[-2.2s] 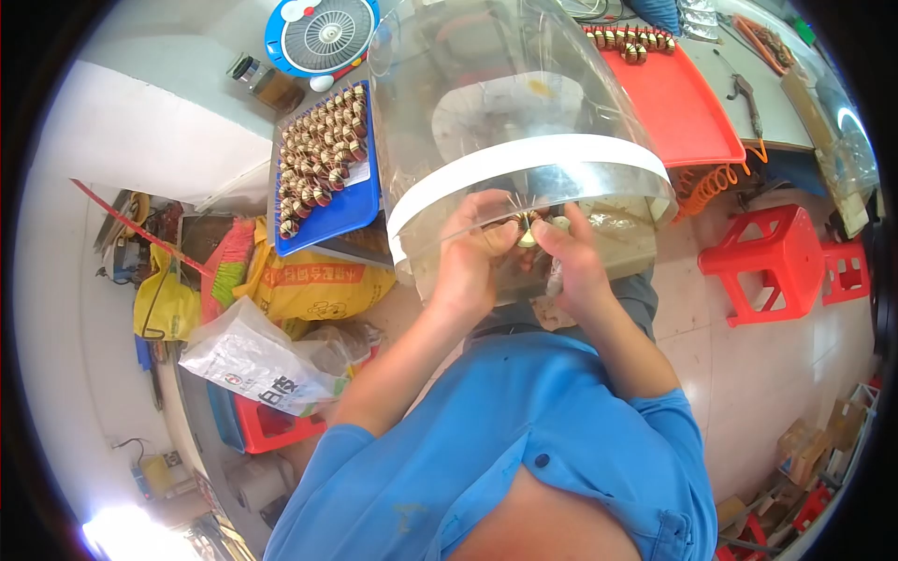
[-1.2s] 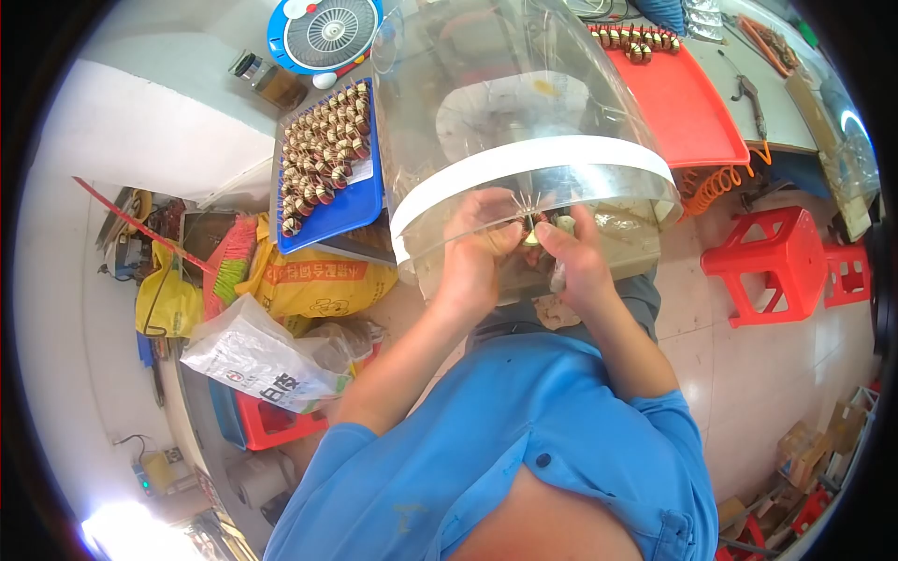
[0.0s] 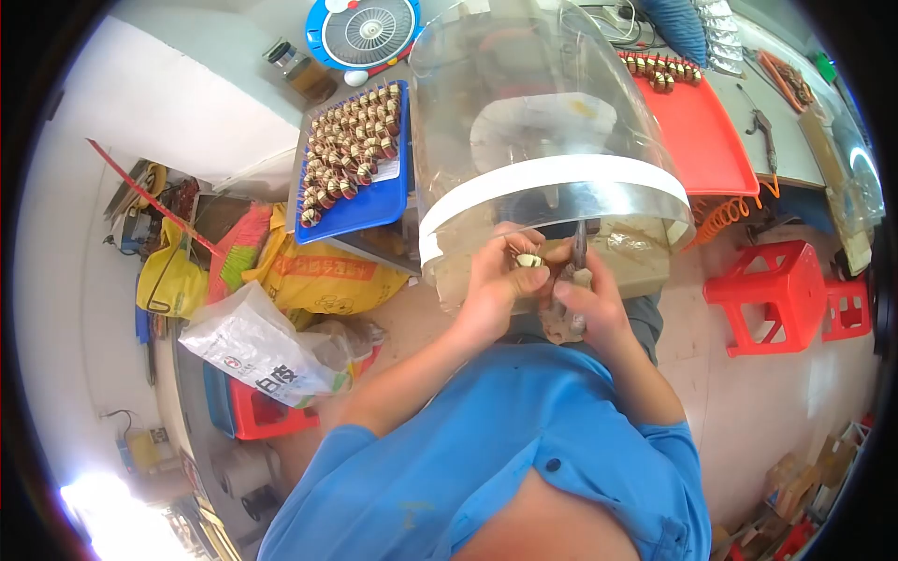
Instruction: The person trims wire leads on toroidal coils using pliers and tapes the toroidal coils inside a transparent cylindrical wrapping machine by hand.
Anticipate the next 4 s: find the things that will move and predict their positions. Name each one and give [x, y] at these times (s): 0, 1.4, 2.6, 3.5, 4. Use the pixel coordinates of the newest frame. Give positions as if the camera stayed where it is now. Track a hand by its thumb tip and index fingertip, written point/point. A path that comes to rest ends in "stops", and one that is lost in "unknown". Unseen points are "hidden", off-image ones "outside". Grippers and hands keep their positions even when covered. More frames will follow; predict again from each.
toroidal coil with wire leads: [528, 264] [542, 285] [528, 279] [532, 277] [526, 295]
pliers with taped handles: [579, 273] [596, 281] [591, 282] [595, 285] [583, 297]
left hand: [544, 271]/[531, 250] [542, 302]/[561, 263] [539, 286]/[527, 265] [538, 286]/[535, 265] [544, 304]/[535, 290]
right hand: [563, 286]/[554, 265] [614, 303]/[598, 273] [609, 302]/[590, 269] [605, 307]/[597, 276] [608, 313]/[588, 287]

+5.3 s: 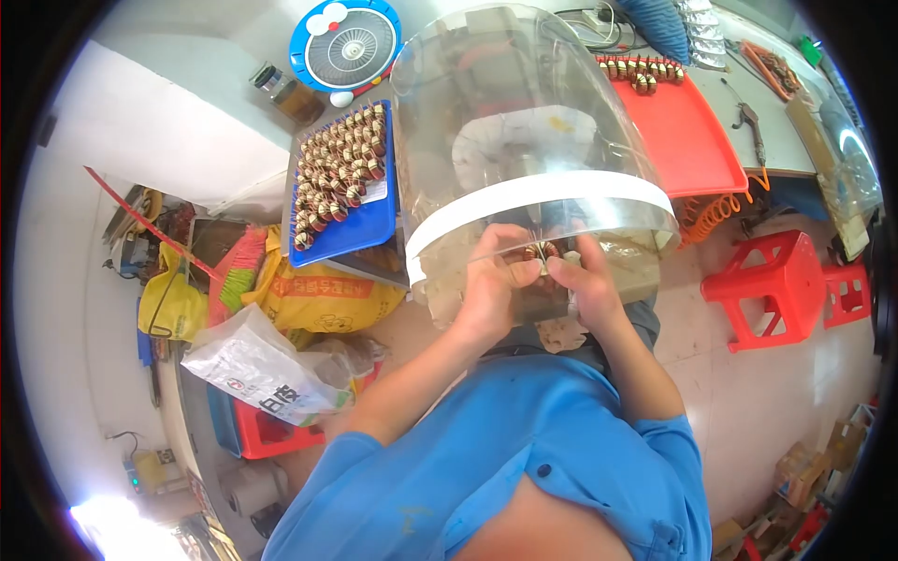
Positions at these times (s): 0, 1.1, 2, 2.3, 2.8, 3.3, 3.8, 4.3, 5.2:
left hand: [543, 260]/[526, 237] [539, 241]/[523, 235] [543, 252]/[528, 239] [538, 263]/[526, 247] [533, 261]/[521, 250] [534, 248]/[521, 244] [532, 243]/[520, 238] [533, 257]/[520, 247] [539, 249]/[531, 242]
right hand: [554, 261]/[547, 231] [554, 242]/[547, 219] [555, 254]/[548, 232] [556, 260]/[551, 241] [556, 253]/[543, 237] [552, 243]/[544, 227] [550, 239]/[545, 220] [553, 253]/[546, 234] [559, 259]/[551, 236]

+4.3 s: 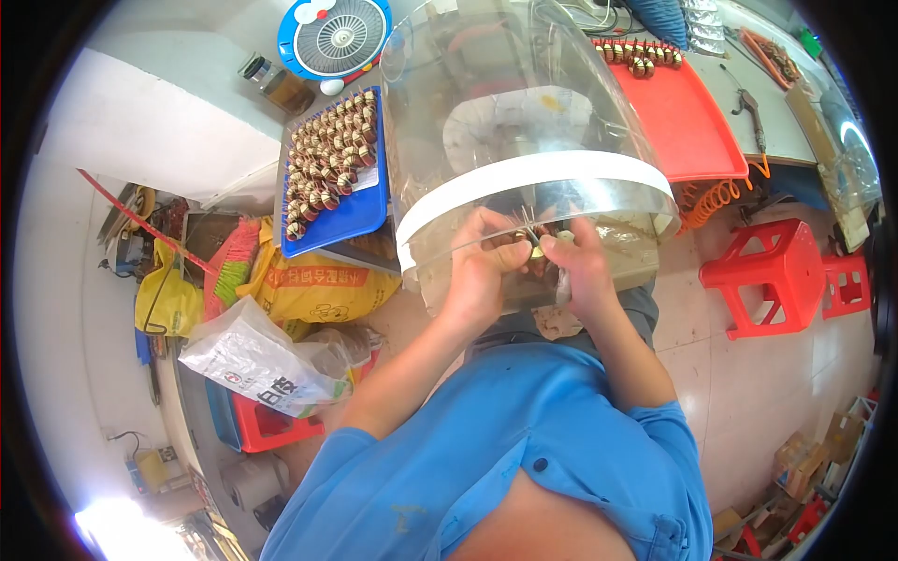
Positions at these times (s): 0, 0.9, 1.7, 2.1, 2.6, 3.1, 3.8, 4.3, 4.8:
toroidal coil with wire leads: [536, 251] [542, 251] [534, 243] [536, 251] [536, 251] [533, 251] [529, 240] [534, 257] [542, 277]
pliers with taped handles: [564, 266] [570, 265] [563, 263] [566, 258] [567, 259] [566, 257] [566, 252] [572, 259] [579, 291]
left hand: [528, 242]/[514, 231] [534, 233]/[525, 227] [526, 226]/[517, 212] [528, 234]/[520, 224] [528, 229]/[527, 224] [531, 224]/[522, 223] [523, 211]/[518, 213] [530, 228]/[526, 227] [534, 301]/[507, 243]
right hand: [548, 238]/[541, 218] [555, 244]/[546, 220] [544, 234]/[541, 203] [546, 244]/[545, 219] [549, 250]/[551, 232] [545, 247]/[549, 231] [541, 234]/[548, 216] [547, 252]/[555, 234] [551, 309]/[562, 267]

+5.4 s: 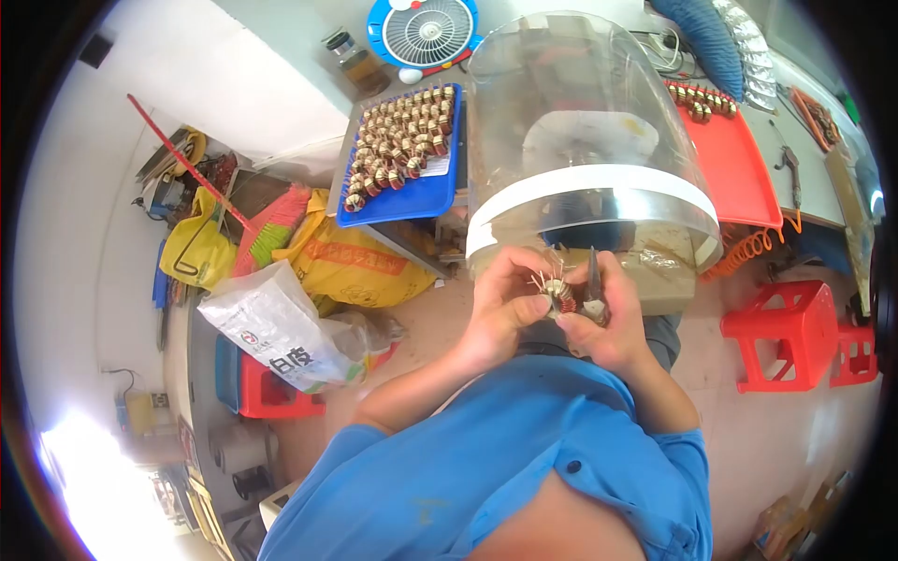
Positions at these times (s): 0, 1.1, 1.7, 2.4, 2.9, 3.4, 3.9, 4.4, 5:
toroidal coil with wire leads: [556, 295] [381, 195] stops
pliers with taped handles: [593, 297] [776, 271] [709, 185] [713, 176] stops
left hand: [551, 302]/[544, 270] [371, 185]/[368, 183] [431, 108]/[430, 96] [505, 74]/[512, 76] [506, 83]/[512, 85] [493, 73]/[498, 73] [582, 25]/[614, 24] [582, 24]/[606, 18] [552, 25]/[578, 15]
right hand: [564, 316]/[576, 282] [774, 272]/[770, 243] [713, 155]/[719, 134] [700, 122]/[692, 95] [685, 125]/[677, 95] [685, 125]/[676, 98] outside unknown

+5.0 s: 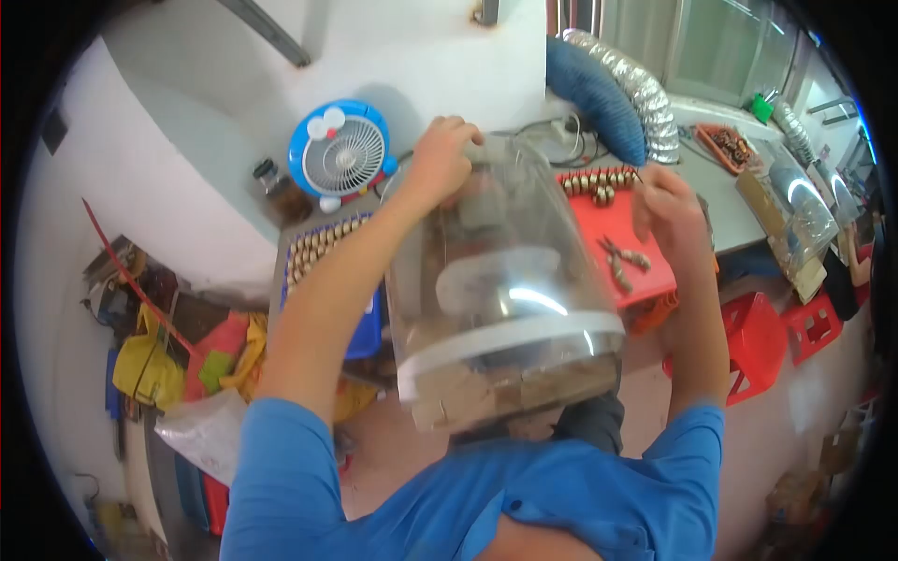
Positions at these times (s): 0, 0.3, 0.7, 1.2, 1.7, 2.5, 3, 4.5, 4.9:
thin L-shaped hex key: [640, 180] [630, 399] [567, 406] [556, 390] [552, 379] [553, 376] [554, 376] [537, 342] [534, 340]
left hand: [452, 162]/[477, 147] [444, 434]/[466, 438] [496, 369]/[492, 320] [485, 352]/[502, 306] [497, 358]/[499, 306] [514, 349]/[505, 304] [516, 349]/[507, 299] [511, 351]/[503, 290] [512, 351]/[503, 290]
right hand: [647, 193]/[645, 198] [645, 410]/[641, 400] [571, 411]/[573, 400] [558, 392]/[560, 385] [552, 382]/[547, 374] [551, 382]/[552, 370] [551, 382]/[553, 369] [530, 348]/[535, 304] [530, 340]/[532, 299]

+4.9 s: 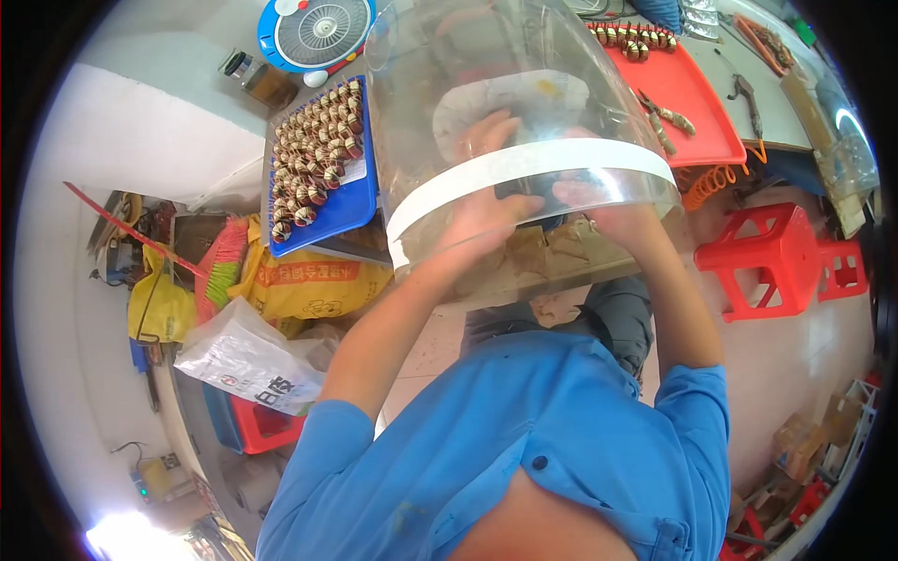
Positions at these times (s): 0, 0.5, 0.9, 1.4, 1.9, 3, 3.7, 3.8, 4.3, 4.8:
thin L-shaped hex key: [561, 188] [562, 186] [560, 186] [567, 189] [546, 199] hidden hidden hidden [528, 177] [530, 173]
right hand: [556, 187]/[556, 139] [559, 184]/[550, 147] [558, 185]/[557, 172] [573, 189]/[567, 168] [555, 205]/[538, 174] [565, 183]/[560, 166] [564, 144]/[548, 121] [561, 139]/[545, 120] [552, 145]/[538, 119] [554, 145]/[538, 127]

